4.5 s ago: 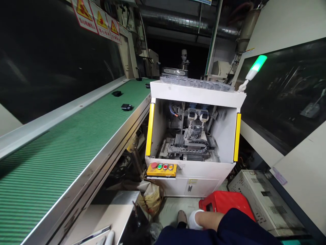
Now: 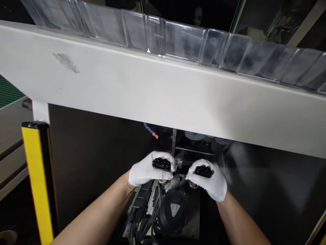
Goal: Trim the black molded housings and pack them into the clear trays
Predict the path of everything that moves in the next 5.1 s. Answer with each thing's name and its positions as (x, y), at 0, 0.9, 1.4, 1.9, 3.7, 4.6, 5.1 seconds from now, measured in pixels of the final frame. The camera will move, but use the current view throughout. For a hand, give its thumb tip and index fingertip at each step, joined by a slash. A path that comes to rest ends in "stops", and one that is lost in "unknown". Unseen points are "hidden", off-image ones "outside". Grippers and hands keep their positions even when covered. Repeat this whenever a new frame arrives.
black molded housing: (161, 164) outside hidden hidden hidden hidden hidden
black molded housing: (204, 171) (206, 173) outside hidden hidden hidden hidden
left hand: (175, 177)/(172, 170) outside/(125, 229) unknown
right hand: (188, 176)/(191, 174) (194, 173)/(194, 172) outside unknown

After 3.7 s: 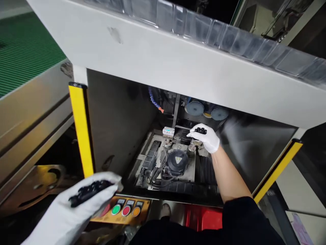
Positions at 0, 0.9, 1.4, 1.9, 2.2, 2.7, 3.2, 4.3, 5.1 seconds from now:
black molded housing: hidden (170, 117) (171, 120) (152, 137) (152, 137) (152, 137) (152, 137) hidden hidden
black molded housing: (201, 131) (199, 128) (199, 128) (191, 145) (191, 145) (191, 145) (191, 145) hidden hidden

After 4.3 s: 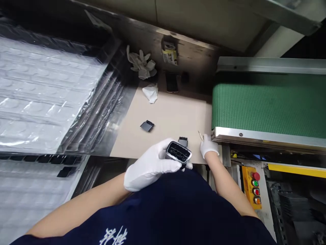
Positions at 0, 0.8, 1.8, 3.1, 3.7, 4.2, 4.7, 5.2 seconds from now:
black molded housing: (178, 152) (171, 142) (166, 142) (178, 136) (184, 115) (187, 107) stops
black molded housing: outside outside outside outside outside outside (283, 89) (209, 128)
slim metal utility knife: hidden (183, 144) hidden hidden hidden hidden (317, 86) (237, 115)
left hand: (184, 166)/(185, 155) (176, 150)/(180, 149) (174, 150)/(172, 151) (177, 127)/(184, 138) unknown

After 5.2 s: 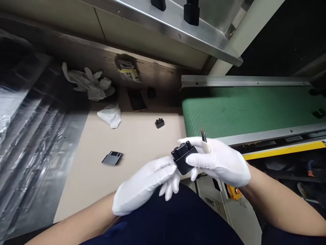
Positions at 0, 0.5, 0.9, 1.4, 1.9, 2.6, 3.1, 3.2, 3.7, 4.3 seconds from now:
black molded housing: (184, 157) (171, 180) (172, 182) (175, 184) (174, 183) (203, 188) (200, 183) (197, 183) (185, 183) (184, 184)
slim metal utility knife: (205, 140) (195, 161) (196, 171) (198, 173) (197, 176) (216, 197) (216, 185) (214, 183) (204, 179) (204, 184)
left hand: (179, 165)/(180, 181) (164, 185)/(169, 201) (176, 194)/(171, 197) (184, 204)/(183, 184) (184, 200)/(182, 182) (177, 185)/(169, 193) (202, 193)/(194, 181) (197, 190)/(191, 182) (180, 186)/(179, 181) (179, 189)/(180, 179)
right hand: (185, 162)/(177, 151) (172, 186)/(162, 172) (175, 191)/(165, 165) (178, 191)/(167, 178) (174, 192)/(167, 176) (203, 190)/(200, 183) (201, 187)/(198, 168) (198, 183)/(193, 168) (187, 179)/(183, 162) (185, 182)/(184, 163)

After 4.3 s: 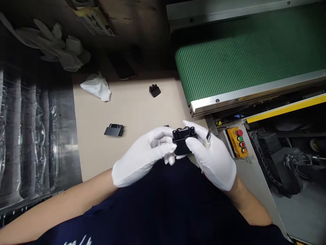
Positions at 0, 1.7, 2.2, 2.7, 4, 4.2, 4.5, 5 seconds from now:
black molded housing: (135, 53) (135, 53) (139, 53) (129, 71) (81, 169) (93, 176) (112, 180) (138, 147)
slim metal utility knife: (208, 140) (214, 142) hidden hidden (203, 162) (205, 162) (201, 170) (192, 153)
left hand: (177, 145)/(180, 137) (147, 57)/(141, 57) (145, 54)/(141, 55) (129, 72)/(138, 80) (103, 183)/(102, 152) (117, 190)/(109, 158) (125, 188)/(123, 166) (156, 161)/(156, 142)
right hand: (185, 138)/(183, 121) (213, 137)/(210, 137) unknown

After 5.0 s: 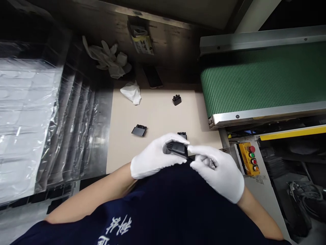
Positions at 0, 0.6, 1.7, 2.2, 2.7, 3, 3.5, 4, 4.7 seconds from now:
black molded housing: (182, 135) (182, 135) (182, 135) (182, 135) (182, 135) (182, 136) (178, 142) (187, 167) (168, 171)
black molded housing: (176, 149) (185, 141) (183, 129) (180, 113) (179, 107) stops
slim metal utility knife: (210, 162) (209, 147) (203, 137) (199, 126) (197, 121) (206, 131) stops
black air blow gun: hidden hidden hidden hidden hidden hidden hidden (231, 176) (210, 185)
left hand: (187, 164)/(187, 147) (196, 150)/(195, 152) (192, 136)/(193, 141) (182, 116)/(179, 113) (181, 109)/(177, 107) (184, 138)/(176, 137) (183, 145)/(180, 143) (192, 169)/(186, 168) (171, 168)/(169, 166)
right hand: (191, 163)/(187, 150) (192, 147)/(191, 142) (189, 136)/(187, 133) (199, 134)/(199, 123) (196, 130)/(197, 120) (194, 148)/(194, 155) unknown

